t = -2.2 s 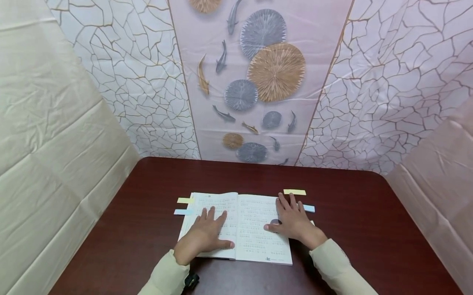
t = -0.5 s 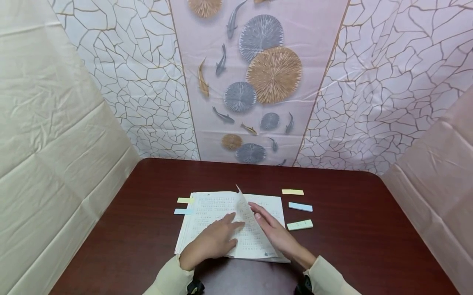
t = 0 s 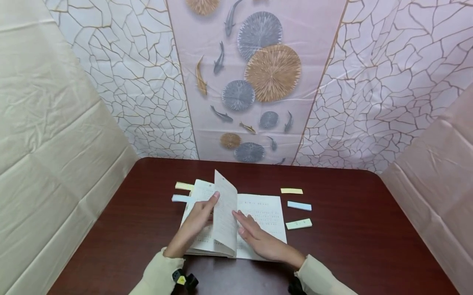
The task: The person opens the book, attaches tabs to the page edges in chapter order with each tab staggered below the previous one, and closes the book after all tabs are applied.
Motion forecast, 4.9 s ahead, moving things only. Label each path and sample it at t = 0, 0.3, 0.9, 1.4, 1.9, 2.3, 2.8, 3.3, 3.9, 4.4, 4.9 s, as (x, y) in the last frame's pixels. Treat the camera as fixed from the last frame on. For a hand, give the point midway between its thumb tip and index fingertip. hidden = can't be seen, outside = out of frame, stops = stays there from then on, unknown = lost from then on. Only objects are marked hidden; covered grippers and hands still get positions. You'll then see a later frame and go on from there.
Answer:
left hand: (226, 200) (217, 203) (200, 214) (213, 211) (232, 224) stops
right hand: (241, 218) (239, 221) (231, 233) (232, 232) (234, 232) (238, 231) (272, 210) (275, 212) (271, 213) (285, 205) (280, 218)

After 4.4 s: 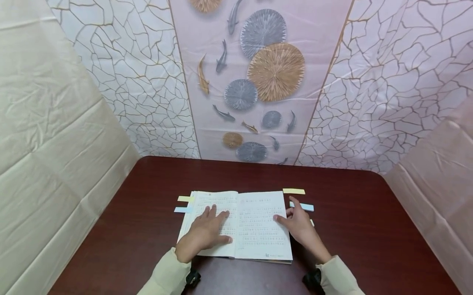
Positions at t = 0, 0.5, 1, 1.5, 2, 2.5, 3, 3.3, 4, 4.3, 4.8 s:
green sticky tab pad: (311, 222) (311, 222) (311, 222) (311, 222) (311, 222) (311, 222) (304, 224) (301, 225) (286, 220) (263, 226) (245, 233)
left hand: (235, 225) (234, 224) (238, 227) (214, 196) (215, 208) (232, 206) (255, 233) (253, 241) (251, 240) (248, 234) (244, 226)
right hand: (287, 205) (282, 218) (272, 201) (238, 230) unknown

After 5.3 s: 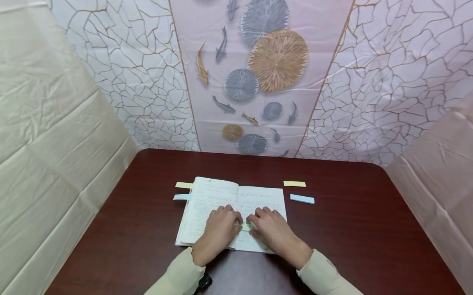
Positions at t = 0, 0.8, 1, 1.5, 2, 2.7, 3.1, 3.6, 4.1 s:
green labeled sticky tab: hidden hidden (252, 226) (288, 216) (291, 215) (286, 214) (286, 214) (300, 218) (300, 218)
right hand: (254, 226) (251, 228) (252, 228) (288, 217) (292, 218) (291, 216) (291, 214) (272, 219) (262, 228)

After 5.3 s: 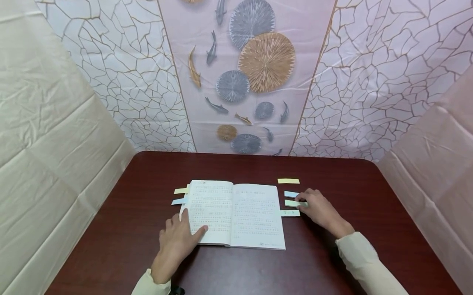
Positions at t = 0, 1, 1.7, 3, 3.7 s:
children's picture book: (231, 215) (231, 215) (228, 210) (238, 208) (238, 208)
left hand: (201, 217) (193, 215) (197, 202) (252, 229) (238, 228)
right hand: (300, 203) (282, 231) (277, 226) (267, 224) (264, 229)

